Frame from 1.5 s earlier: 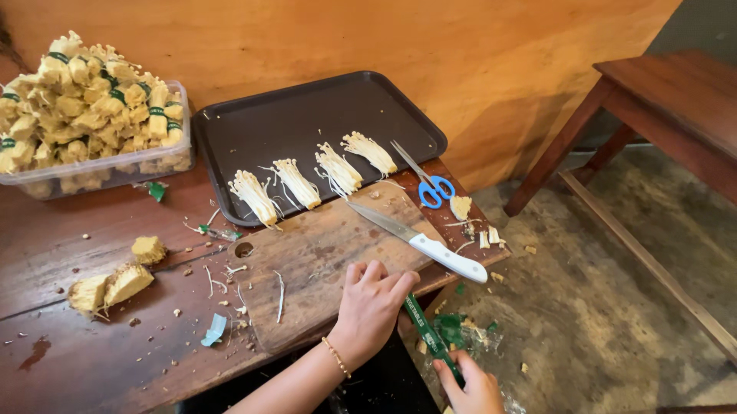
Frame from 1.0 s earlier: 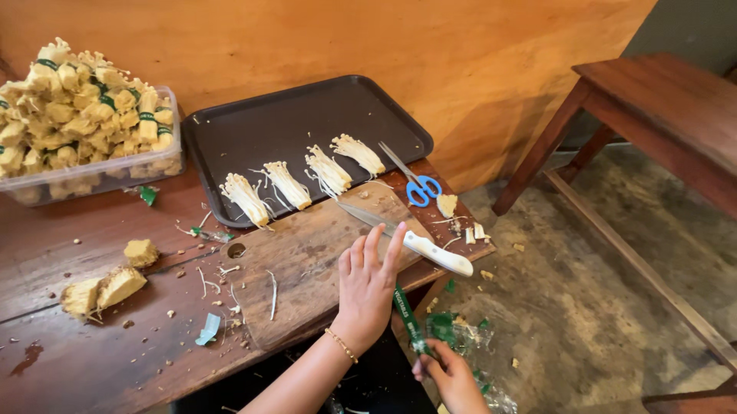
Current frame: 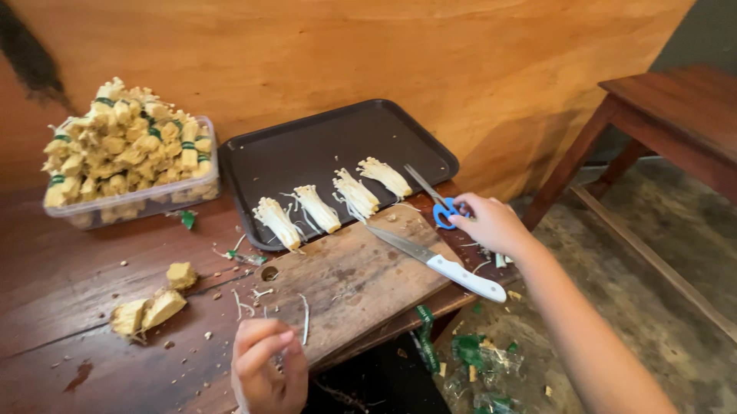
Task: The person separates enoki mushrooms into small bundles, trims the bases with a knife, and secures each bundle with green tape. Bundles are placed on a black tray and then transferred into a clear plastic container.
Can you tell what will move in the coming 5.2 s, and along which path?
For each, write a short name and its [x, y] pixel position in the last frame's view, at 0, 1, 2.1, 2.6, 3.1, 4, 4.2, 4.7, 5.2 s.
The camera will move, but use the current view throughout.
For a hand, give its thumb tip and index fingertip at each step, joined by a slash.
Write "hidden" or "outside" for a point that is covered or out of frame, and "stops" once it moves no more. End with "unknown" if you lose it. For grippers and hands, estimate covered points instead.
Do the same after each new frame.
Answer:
green tape roll: [424, 351] [421, 354] [443, 401] [448, 404] [448, 406] [447, 408] [445, 408] [363, 365] [280, 297]
blue-handled scissors: [438, 200] [561, 347] [493, 365] [483, 364] [479, 368] [484, 368] [493, 357] [380, 293] [329, 275]
left hand: [295, 336]/[281, 335] [419, 369]/[404, 339] [427, 370]/[432, 373] [431, 371]/[436, 374] [433, 373]/[436, 376] [434, 370]/[437, 372] [430, 374]/[435, 377] [342, 407]/[338, 395] [288, 344]/[297, 326]
right hand: [452, 221]/[458, 204] [564, 409]/[553, 345] [512, 403]/[501, 362] [494, 389]/[485, 359] [494, 403]/[486, 364] [493, 396]/[488, 363] [510, 391]/[499, 349] [409, 315]/[405, 278] [447, 348]/[451, 336]

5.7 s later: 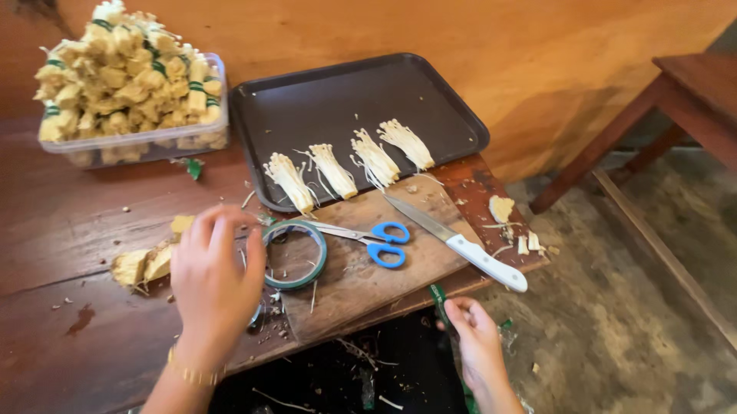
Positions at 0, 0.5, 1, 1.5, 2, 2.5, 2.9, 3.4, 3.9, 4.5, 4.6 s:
enoki mushroom bundle: [290, 183] [281, 169] [281, 182] [351, 271] [361, 272] [354, 270] [370, 255] [427, 288] [429, 287] [423, 306] [422, 303]
strip of green tape: [442, 306] [436, 327] [439, 350] [381, 305] [390, 307] [395, 299] [400, 305] [402, 317] [379, 305] [375, 312] [373, 310]
left hand: [259, 236]/[250, 226] [302, 192]/[285, 195] [273, 191]/[267, 189] [386, 339]/[379, 282] [391, 315]/[388, 303] [386, 295]/[388, 296] [387, 304]/[369, 269] [379, 321]/[406, 282] [377, 317]/[378, 300] [374, 309]/[369, 302] [370, 302]/[366, 293]
right hand: [450, 306]/[447, 305] [450, 318]/[446, 325] [446, 346]/[450, 347] [404, 304]/[402, 301] [411, 310]/[407, 311] [405, 311]/[407, 292] [395, 310]/[398, 308] [407, 319]/[405, 302] [398, 315]/[398, 296] [392, 323]/[385, 302] [395, 324]/[386, 300]

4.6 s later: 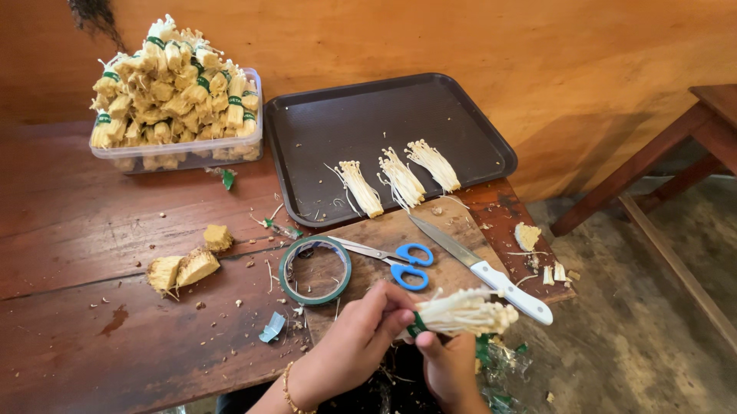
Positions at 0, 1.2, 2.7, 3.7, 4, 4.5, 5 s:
green tape roll: [316, 270] [316, 270] [316, 270] [316, 270] [316, 270] [316, 270] [361, 306]
enoki mushroom bundle: [456, 317] [462, 354] [417, 311] [195, 74] outside [155, 42] [155, 42]
strip of green tape: [418, 324] [431, 329] [408, 307] [198, 87] [180, 68] [152, 39] [152, 39]
left hand: [408, 314]/[404, 305] [428, 334]/[426, 312] [406, 328]/[405, 297] [204, 117]/[189, 97] [218, 32]/outside [273, 109]/[259, 76] [313, 340]/[333, 283]
right hand: [425, 335]/[415, 311] [452, 330]/[445, 319] [426, 321]/[443, 279] [380, 245]/[382, 204] [401, 254]/[400, 219] [378, 296]/[344, 268] [395, 302]/[374, 302]

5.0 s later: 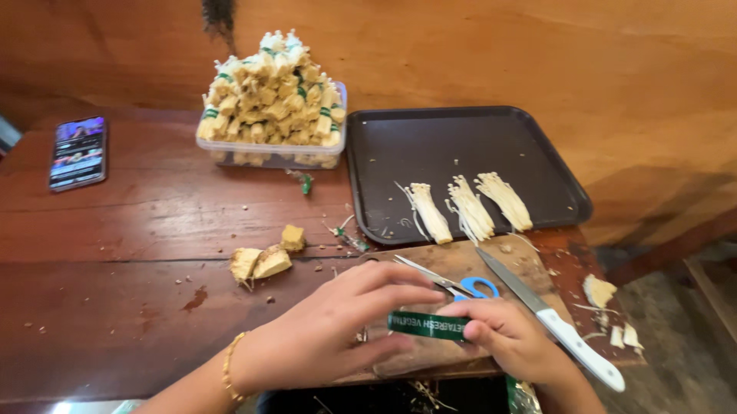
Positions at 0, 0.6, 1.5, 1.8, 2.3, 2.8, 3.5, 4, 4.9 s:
green tape roll: [428, 325] [496, 393] [513, 395] [522, 360] [535, 337] [536, 326] [446, 326] [440, 323] [440, 323]
blue-handled scissors: [453, 286] [453, 286] [453, 286] [453, 286] [453, 286] [453, 286] [453, 286] [459, 278] [479, 274]
strip of green tape: hidden hidden hidden hidden hidden [450, 270] [361, 282] [365, 280] [366, 267]
left hand: [405, 355]/[433, 302] [501, 393]/[517, 360] [511, 381]/[516, 363] [520, 322]/[517, 306] [500, 302]/[515, 288] [412, 238]/[414, 231] [319, 246]/[310, 241] [322, 243]/[313, 236] [346, 252]/[340, 244]
right hand: [467, 329]/[440, 324] [524, 331]/[502, 356] [510, 325]/[488, 342] [563, 356]/[533, 308] [503, 399]/[521, 366] [543, 365]/[550, 346] [407, 360]/[427, 338] [480, 302]/[472, 276] [467, 285]/[461, 265]

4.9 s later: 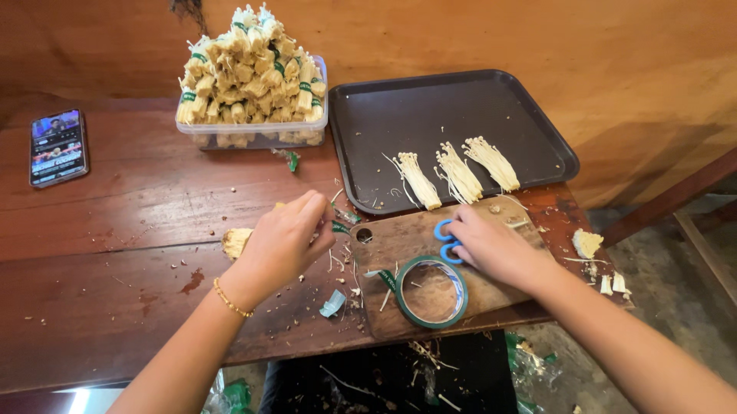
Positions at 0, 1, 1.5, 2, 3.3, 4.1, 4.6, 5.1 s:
blue-handled scissors: [465, 239] [423, 237] [418, 234] [424, 234] [477, 219] [478, 245] [419, 245] [410, 248]
strip of green tape: [351, 241] [351, 252] [355, 252] [361, 258] [362, 254] [362, 258] [359, 256] [362, 252]
left hand: [330, 229]/[322, 221] [310, 219]/[299, 211] [319, 213]/[314, 215] [329, 219]/[327, 224] [328, 218]/[326, 222] [329, 222]/[328, 224] [328, 221]/[324, 225] [330, 211]/[329, 213]
right hand: [456, 252]/[449, 233] [466, 217]/[447, 203] [446, 205]/[437, 207] [468, 200]/[438, 196] [509, 236]/[507, 210] [499, 253]/[473, 224] [450, 276]/[421, 240] [436, 271]/[422, 241]

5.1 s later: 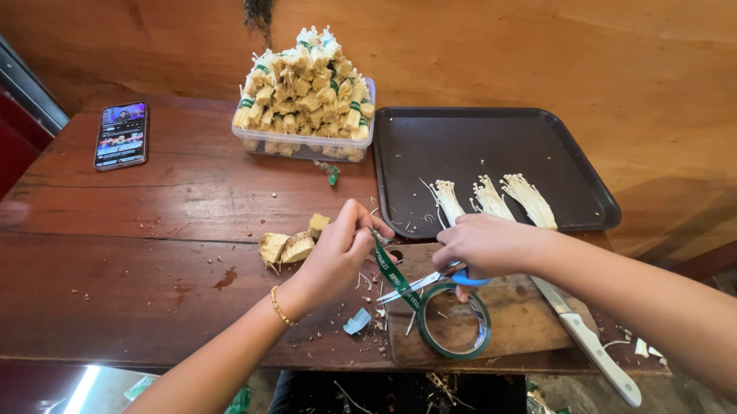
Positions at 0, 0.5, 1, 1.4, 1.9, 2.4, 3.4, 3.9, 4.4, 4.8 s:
blue-handled scissors: [440, 277] [458, 301] [469, 300] stops
enoki mushroom bundle: [449, 201] [449, 201] [449, 201] [449, 201] [457, 210] [439, 203] [451, 199] [420, 184] [427, 192] [415, 205]
strip of green tape: [394, 274] [407, 242] [454, 240] [504, 225] [603, 272] [658, 408] outside outside [576, 397] [555, 381]
left hand: [369, 229]/[367, 232] [396, 202]/[389, 204] [482, 186]/[464, 180] [521, 179]/[496, 182] [478, 215]/[431, 199] [430, 221]/[424, 218] [457, 217]/[437, 209] [405, 196]/[404, 185] [404, 190]/[404, 186] [396, 208]/[393, 195]
right hand: [464, 305]/[453, 272] [497, 325]/[457, 276] [506, 260]/[491, 204] [529, 199]/[514, 195] [600, 247]/[604, 252] [666, 389]/[669, 394] [658, 409]/outside [650, 412]/outside [581, 396]/[589, 398] [556, 384]/[571, 392]

